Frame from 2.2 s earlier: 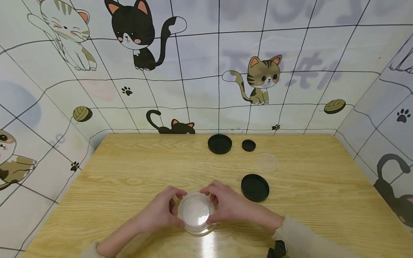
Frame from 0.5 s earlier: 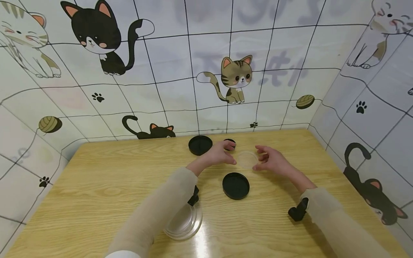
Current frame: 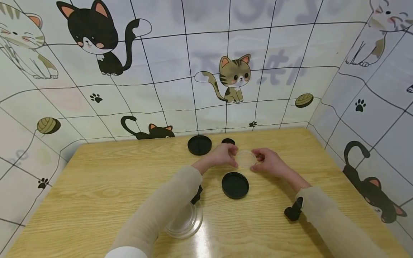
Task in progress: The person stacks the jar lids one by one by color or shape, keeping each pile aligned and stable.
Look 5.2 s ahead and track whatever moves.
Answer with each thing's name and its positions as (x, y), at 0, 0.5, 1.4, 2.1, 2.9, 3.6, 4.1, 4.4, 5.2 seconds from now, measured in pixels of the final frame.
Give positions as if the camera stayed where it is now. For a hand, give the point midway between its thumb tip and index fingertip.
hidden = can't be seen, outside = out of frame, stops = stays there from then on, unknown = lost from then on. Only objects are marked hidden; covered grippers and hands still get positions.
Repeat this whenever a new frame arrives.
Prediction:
small clear plastic lid: (245, 159) (244, 159) (222, 155) (185, 191) (176, 212) stops
left hand: (241, 158) (241, 158) (218, 156) (181, 193) (172, 214) (172, 217) (172, 212) (173, 185) (188, 142)
right hand: (254, 159) (252, 159) (232, 156) (196, 191) (186, 211) (186, 213) (187, 209) (197, 188) (213, 147)

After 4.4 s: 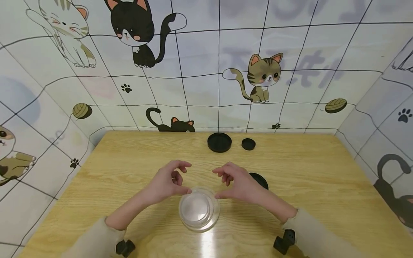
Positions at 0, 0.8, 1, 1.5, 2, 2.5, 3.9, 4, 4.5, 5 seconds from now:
large black lid: (219, 142) (219, 142) (219, 142) (219, 142) (219, 142) (216, 145) (235, 159) (238, 164) (251, 198) (255, 214)
left hand: (194, 179) (210, 139) (212, 139) (212, 139) (212, 140) (211, 144) (227, 159) (230, 165) (242, 199) (247, 217)
right hand: (217, 185) (234, 145) (232, 143) (231, 143) (230, 143) (227, 146) (250, 161) (253, 167) (265, 200) (269, 217)

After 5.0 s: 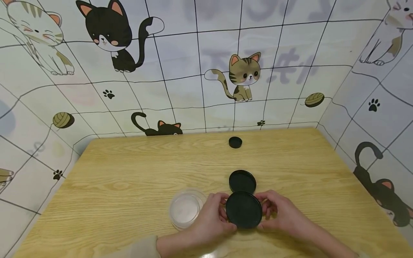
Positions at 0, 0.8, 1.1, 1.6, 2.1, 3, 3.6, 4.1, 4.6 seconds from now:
medium black lid: (243, 182) (243, 182) (243, 182) (243, 182) (243, 182) (242, 178) (240, 177) (243, 169) (245, 182)
left hand: (236, 213) (237, 217) (237, 213) (237, 210) (236, 169) (232, 174) (234, 176) (235, 169) (238, 181)
right hand: (257, 211) (258, 213) (257, 211) (258, 209) (263, 179) (254, 178) (251, 177) (254, 170) (258, 183)

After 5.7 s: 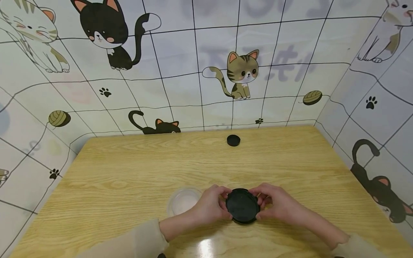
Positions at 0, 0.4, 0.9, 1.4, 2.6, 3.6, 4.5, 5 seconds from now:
small black lid: (234, 140) (234, 140) (234, 140) (234, 140) (234, 140) (234, 139) (245, 157) (240, 191)
left hand: (235, 206) (234, 207) (237, 171) (229, 132) (232, 137) (235, 140) (244, 158) (239, 192)
right hand: (254, 204) (253, 205) (256, 173) (251, 137) (243, 139) (241, 140) (253, 158) (248, 192)

